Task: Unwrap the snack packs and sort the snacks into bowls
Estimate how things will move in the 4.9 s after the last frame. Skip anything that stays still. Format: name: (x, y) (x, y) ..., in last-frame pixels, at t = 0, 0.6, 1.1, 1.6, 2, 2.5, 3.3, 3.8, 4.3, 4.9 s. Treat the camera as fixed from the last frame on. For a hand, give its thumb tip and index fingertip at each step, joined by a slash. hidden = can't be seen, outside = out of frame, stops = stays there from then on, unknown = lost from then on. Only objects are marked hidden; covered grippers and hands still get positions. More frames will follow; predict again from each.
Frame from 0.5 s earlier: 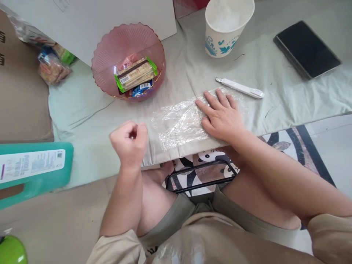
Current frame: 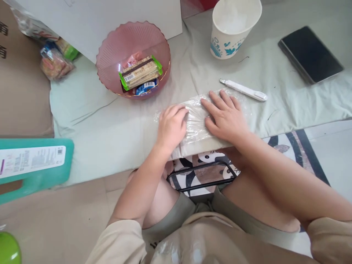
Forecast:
clear plastic wrap sheet: (195, 117) (194, 119) (195, 104) (201, 127) (210, 124) (207, 110) (201, 108) (202, 110) (202, 107) (183, 101)
left hand: (181, 119)/(189, 112) (172, 119)/(172, 103) (170, 117)/(162, 110) (188, 145)/(198, 126) (198, 134)/(205, 128) (195, 139)/(199, 133) (189, 122)/(191, 133) (189, 116)/(182, 126) (181, 119)/(181, 105) (178, 123)/(185, 108)
right hand: (206, 117)/(201, 100) (209, 116)/(205, 96) (205, 122)/(201, 124) (215, 129)/(224, 129) (218, 118)/(222, 117) (223, 115)/(223, 122) (217, 111)/(218, 119) (224, 102)/(238, 117) (224, 102)/(220, 92) (207, 122)/(200, 112)

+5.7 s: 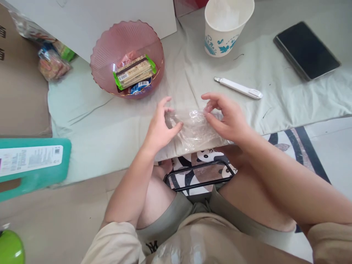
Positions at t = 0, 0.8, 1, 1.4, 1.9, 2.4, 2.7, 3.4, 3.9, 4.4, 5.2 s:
clear plastic wrap sheet: (194, 128) (189, 117) (191, 125) (193, 128) (193, 106) (198, 119) (199, 103) (233, 20) outside hidden hidden
left hand: (181, 123)/(172, 98) (175, 119)/(175, 115) (165, 112)/(169, 118) (180, 124)/(179, 104) (202, 110)/(199, 113) (191, 107)/(194, 109) (195, 107)/(184, 102) (212, 35)/(219, 28) (226, 38)/(218, 55) (171, 139)/(166, 148) (176, 130)/(168, 139)
right hand: (205, 115)/(198, 99) (201, 113)/(197, 111) (212, 108)/(205, 116) (209, 115)/(208, 102) (199, 113)/(205, 114) (209, 105)/(205, 113) (213, 96)/(214, 81) (247, 54)/(249, 48) (236, 74)/(239, 78) (187, 251)/(186, 246) (197, 239)/(194, 240)

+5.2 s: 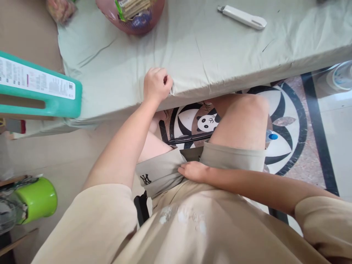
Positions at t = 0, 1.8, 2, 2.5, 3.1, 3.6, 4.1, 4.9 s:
clear plastic wrap sheet: (62, 10) (62, 10) (51, 11) (73, 35) (182, 24) (181, 38) (188, 45) (188, 40)
pink snack pack: (61, 11) (61, 11) (49, 11) (73, 36) (188, 33) (186, 39) (188, 47) (185, 44)
white utility knife: (243, 17) (243, 17) (243, 17) (243, 17) (243, 17) (243, 17) (243, 17) (191, 13)
right hand: (184, 173)/(182, 175) (66, 35)/(63, 38) (42, 4)/(33, 9) (61, 27)/(55, 20) (180, 22)/(179, 4) (195, 18)/(191, 16) (216, 6)/outside (188, 1)/(189, 33)

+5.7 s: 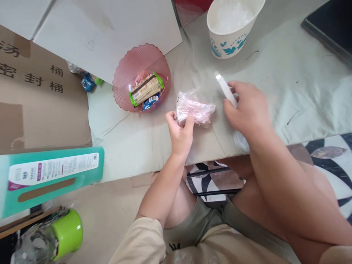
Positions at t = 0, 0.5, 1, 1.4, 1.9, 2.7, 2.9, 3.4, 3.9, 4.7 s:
clear plastic wrap sheet: (195, 110) (191, 115) (195, 112) (196, 114) (194, 115) (190, 126) (196, 125) (186, 131) (175, 134) (184, 135)
pink snack pack: (196, 111) (192, 116) (195, 114) (197, 115) (196, 115) (194, 124) (194, 123) (194, 126) stops
left hand: (191, 113)/(178, 114) (196, 117)/(181, 105) (199, 114)/(184, 104) (199, 114)/(185, 104) (193, 115)/(181, 103) (168, 129)/(168, 116) (178, 125)/(179, 118) (148, 121)/(146, 118) (171, 146)/(170, 152) (171, 129)/(168, 117)
right hand: (227, 102)/(222, 90) (238, 89)/(233, 76) (299, 43)/outside (301, 46)/outside (277, 53)/(293, 22) (235, 102)/(227, 109) (223, 115)/(219, 105) (259, 95)/(241, 94) (221, 130)/(213, 128) (197, 135)/(196, 124)

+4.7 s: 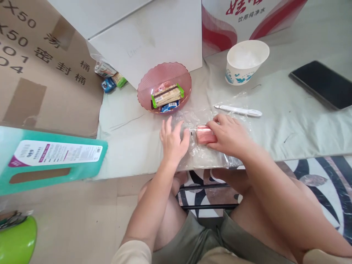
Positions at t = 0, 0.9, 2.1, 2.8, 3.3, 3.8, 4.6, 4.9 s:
clear plastic wrap sheet: (201, 136) (203, 136) (202, 136) (196, 135) (202, 126) (201, 121) (203, 135) (200, 136)
pink snack pack: (206, 134) (171, 62) (181, 79) stops
left hand: (185, 131)/(182, 121) (182, 134)/(177, 124) (181, 125)/(175, 117) (148, 127)/(151, 134) (166, 120)/(158, 123) (162, 125)/(154, 134) (169, 124)/(164, 126) (175, 132)/(160, 112)
right hand: (208, 140)/(208, 130) (170, 75)/(178, 67) (220, 127)/(217, 122) (218, 128)/(219, 124) (236, 115)/(239, 107) (240, 111)/(241, 119) (238, 114)/(242, 120) (230, 130)/(232, 108)

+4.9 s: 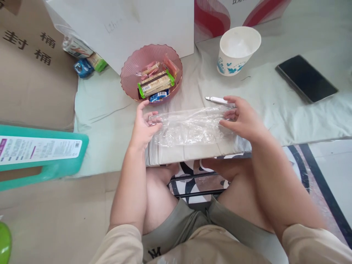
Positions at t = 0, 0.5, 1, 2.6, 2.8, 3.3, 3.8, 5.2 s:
clear plastic wrap sheet: (191, 128) (195, 127) (196, 156) (196, 141) (198, 140) (196, 133) (196, 125) (195, 143)
left hand: (166, 124)/(148, 102) (158, 125)/(151, 112) (174, 144)/(175, 125) (182, 134)/(177, 122) (183, 129)/(178, 129) (173, 126)/(177, 125) (186, 127)/(187, 119) (183, 131)/(180, 115)
right hand: (220, 122)/(222, 100) (230, 115)/(235, 95) (201, 152)/(196, 144) (203, 129)/(200, 119) (208, 126)/(208, 128) (214, 114)/(215, 101) (208, 118)/(209, 106) (201, 140)/(202, 134)

